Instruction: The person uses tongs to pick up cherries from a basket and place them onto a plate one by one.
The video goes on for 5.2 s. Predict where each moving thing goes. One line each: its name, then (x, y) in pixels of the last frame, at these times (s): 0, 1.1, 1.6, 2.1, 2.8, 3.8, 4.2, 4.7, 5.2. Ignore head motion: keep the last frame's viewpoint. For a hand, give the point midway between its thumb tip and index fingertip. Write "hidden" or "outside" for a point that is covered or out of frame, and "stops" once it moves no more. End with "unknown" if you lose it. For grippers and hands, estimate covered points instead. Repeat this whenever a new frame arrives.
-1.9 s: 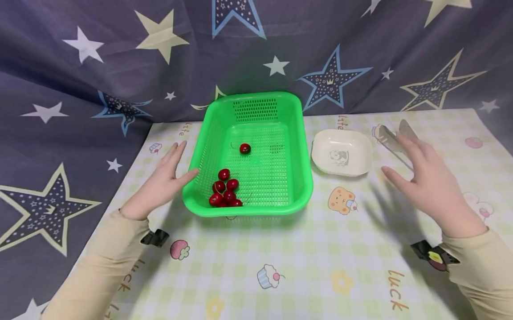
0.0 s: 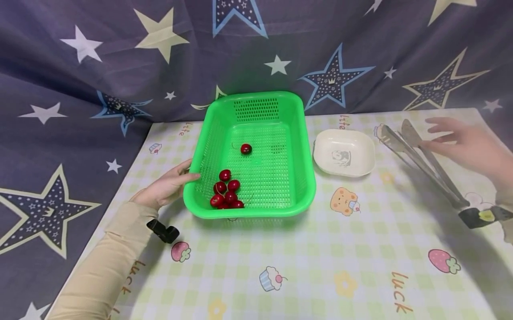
metal tongs: (422, 164) (423, 163) hidden hidden (422, 147) (404, 126) (383, 111) (350, 103) (313, 100)
right hand: (414, 131) (414, 153) unknown

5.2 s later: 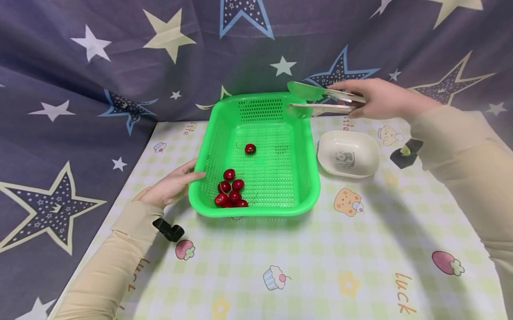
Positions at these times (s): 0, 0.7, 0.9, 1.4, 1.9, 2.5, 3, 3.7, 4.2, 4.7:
metal tongs: (324, 100) (272, 105) (262, 114) (259, 132) (258, 138) (258, 142) (259, 142) (259, 139) (259, 132) (267, 123)
red cherry: (250, 149) (250, 149) (250, 149) (250, 149) (250, 149) (250, 149) (249, 146) (250, 143) (247, 135) (250, 126)
right hand: (330, 103) (282, 103) (271, 108) (265, 121) (265, 127) (264, 133) (266, 132) (267, 131) (268, 124) (276, 119)

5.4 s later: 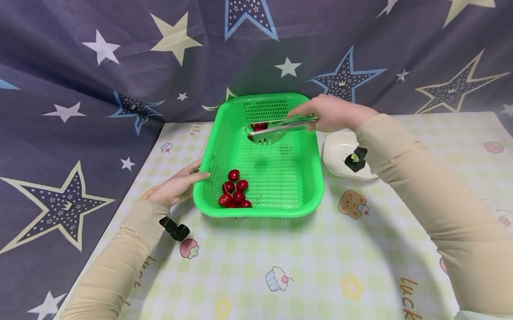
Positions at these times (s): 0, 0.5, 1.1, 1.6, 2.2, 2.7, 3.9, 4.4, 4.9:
metal tongs: (283, 126) (300, 133) (338, 135) (359, 134) (376, 133) (384, 134) (364, 143) stops
red cherry: (258, 130) (273, 136) (306, 135) (326, 133) (343, 128) (356, 128) (341, 140) (341, 142) (338, 148)
right hand: (292, 124) (310, 130) (345, 137) (365, 136) (383, 135) (390, 137) (369, 146) stops

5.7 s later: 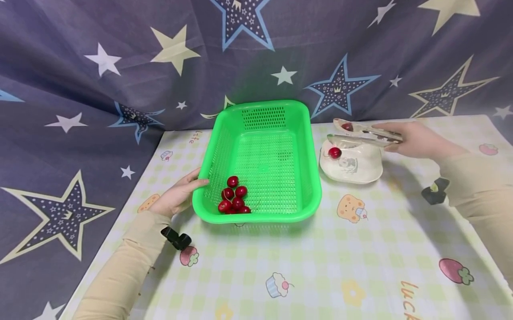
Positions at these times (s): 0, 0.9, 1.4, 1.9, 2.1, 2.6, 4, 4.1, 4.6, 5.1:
metal tongs: (366, 135) (332, 116) (302, 111) (268, 128) (258, 137) (246, 154) (246, 170) stops
right hand: (370, 138) (335, 118) (309, 112) (277, 125) (267, 134) (254, 148) (253, 164) stops

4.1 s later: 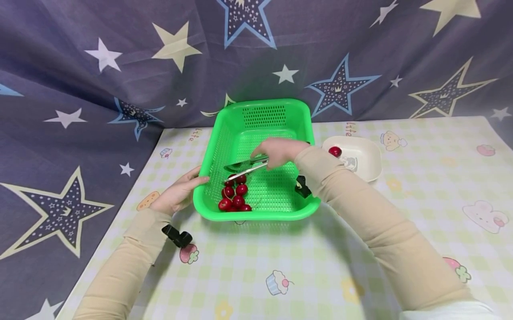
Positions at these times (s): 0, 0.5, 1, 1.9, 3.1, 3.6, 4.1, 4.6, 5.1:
metal tongs: (247, 168) (247, 167) (246, 167) (245, 161) (258, 151) (270, 148) (285, 147) (308, 147) (331, 142)
red cherry: (238, 178) (237, 174) (236, 171) (233, 167) (239, 157) (248, 153) (261, 150) (281, 150) (301, 142)
right hand: (254, 162) (254, 162) (254, 160) (253, 156) (267, 147) (280, 143) (295, 144) (317, 145) (338, 142)

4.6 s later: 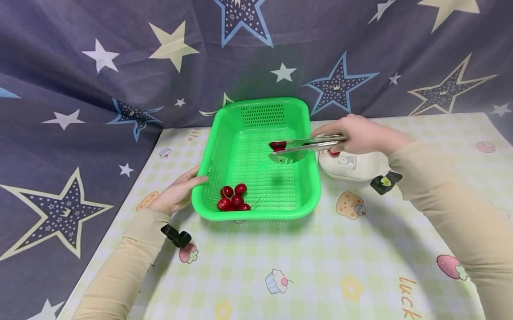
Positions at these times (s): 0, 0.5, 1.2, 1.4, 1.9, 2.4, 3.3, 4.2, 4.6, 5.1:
metal tongs: (306, 146) (329, 140) (361, 138) (372, 140) (376, 146) (374, 148) (375, 148) (375, 142) (365, 142) (351, 135)
red cherry: (279, 148) (299, 140) (330, 134) (343, 135) (351, 141) (350, 144) (349, 147) (347, 152) stops
right hand: (315, 144) (336, 141) (365, 141) (375, 143) (381, 146) (378, 149) (379, 149) (378, 146) (369, 146) (353, 139)

